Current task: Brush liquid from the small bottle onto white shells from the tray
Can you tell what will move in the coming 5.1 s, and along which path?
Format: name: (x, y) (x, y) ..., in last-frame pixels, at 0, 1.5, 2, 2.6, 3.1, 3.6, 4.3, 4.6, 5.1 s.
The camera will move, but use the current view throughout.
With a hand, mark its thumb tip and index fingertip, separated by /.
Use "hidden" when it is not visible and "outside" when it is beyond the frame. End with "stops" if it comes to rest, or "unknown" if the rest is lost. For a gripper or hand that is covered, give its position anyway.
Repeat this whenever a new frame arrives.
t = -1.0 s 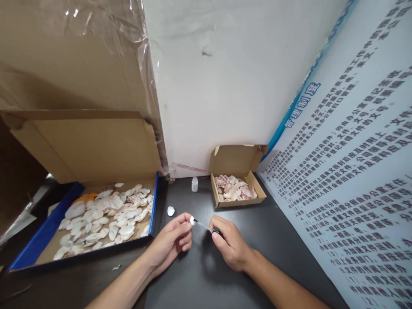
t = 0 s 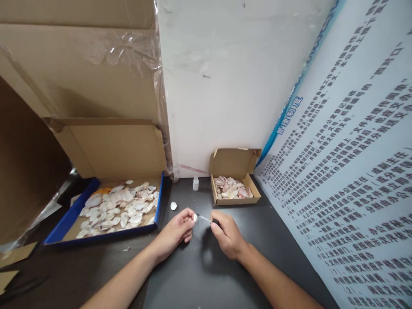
black bottle cap with brush: (210, 221) (205, 221) (203, 225) (203, 224) (203, 225) (202, 225) (204, 222) (206, 221) (204, 227)
right hand: (208, 223)/(214, 231) (206, 227)/(213, 233) (205, 229)/(212, 234) (206, 227)/(211, 234) (203, 230)/(209, 235) (204, 227)/(210, 234) stops

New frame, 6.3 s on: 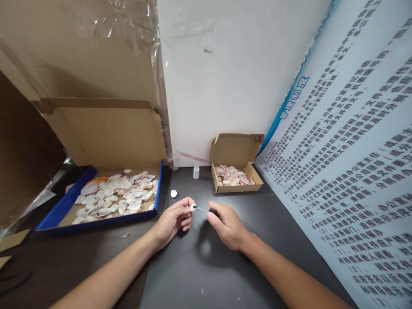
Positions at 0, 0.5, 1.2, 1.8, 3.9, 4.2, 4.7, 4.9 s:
small white shell: (192, 207) (193, 207) (193, 205) (191, 204) (193, 204) (192, 201) stops
black bottle cap with brush: (207, 210) (210, 209) (208, 204) (207, 205) hidden (273, 177) (210, 205) (208, 205)

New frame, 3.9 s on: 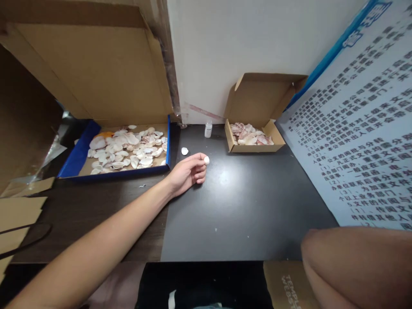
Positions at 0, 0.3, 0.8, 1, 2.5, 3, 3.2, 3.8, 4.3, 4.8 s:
small white shell: (185, 151) (185, 151) (185, 151) (185, 151) hidden hidden hidden (210, 157) stops
black bottle cap with brush: hidden (330, 125) (225, 162) (223, 162) (226, 159) (228, 158) (226, 159) stops
left hand: (207, 163)/(205, 162) (207, 161)/(205, 161) (209, 159)/(206, 160) (209, 159)/(206, 159) (257, 130)/(253, 133) (190, 151)/(187, 149) (188, 151)/(190, 153) (212, 161)/(210, 161) (213, 159)/(209, 165) (213, 161)/(208, 166)

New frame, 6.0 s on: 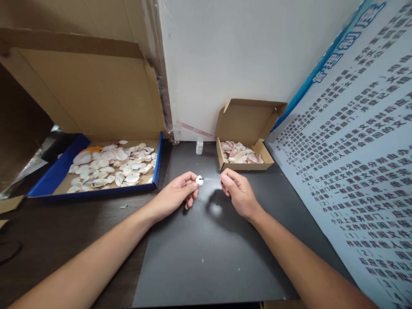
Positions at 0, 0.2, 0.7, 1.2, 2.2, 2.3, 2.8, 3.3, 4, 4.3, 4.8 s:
left hand: (202, 182)/(197, 186) (202, 183)/(198, 187) (205, 186)/(200, 193) (204, 188)/(199, 195) (204, 188)/(201, 190) (204, 188)/(200, 190) (201, 188)/(199, 190) (202, 187)/(198, 190) stops

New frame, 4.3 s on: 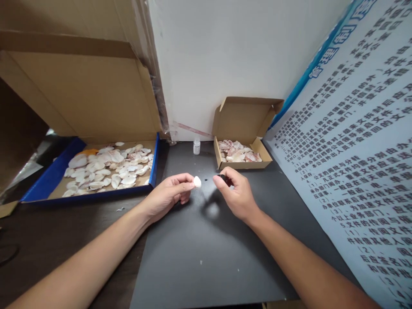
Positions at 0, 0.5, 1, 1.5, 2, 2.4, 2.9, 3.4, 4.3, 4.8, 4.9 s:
small white shell: (197, 182) (196, 181) (196, 181) (195, 179) (194, 178) (192, 176) stops
black bottle cap with brush: (216, 178) (214, 181) (214, 179) (213, 179) (208, 180) (212, 177) (209, 178) (209, 175) (209, 178) stops
left hand: (197, 184)/(194, 188) (197, 183)/(194, 188) (197, 183)/(193, 188) (197, 182)/(191, 186) (195, 180)/(188, 185) (192, 179)/(187, 182) stops
right hand: (216, 175)/(226, 187) (220, 174)/(224, 189) (219, 175)/(223, 189) (223, 173)/(223, 188) (214, 177)/(213, 185) (217, 175)/(219, 186) (213, 178)/(217, 186) stops

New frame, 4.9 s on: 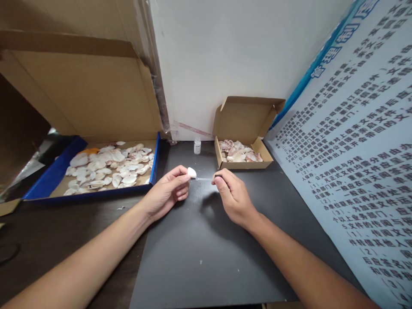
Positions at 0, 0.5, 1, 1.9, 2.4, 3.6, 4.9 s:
right hand: (215, 177)/(214, 187) (215, 176)/(215, 184) (213, 178)/(213, 185) (211, 182)/(206, 181) (212, 183)/(205, 175) (214, 181)/(213, 176) (212, 185)/(209, 180)

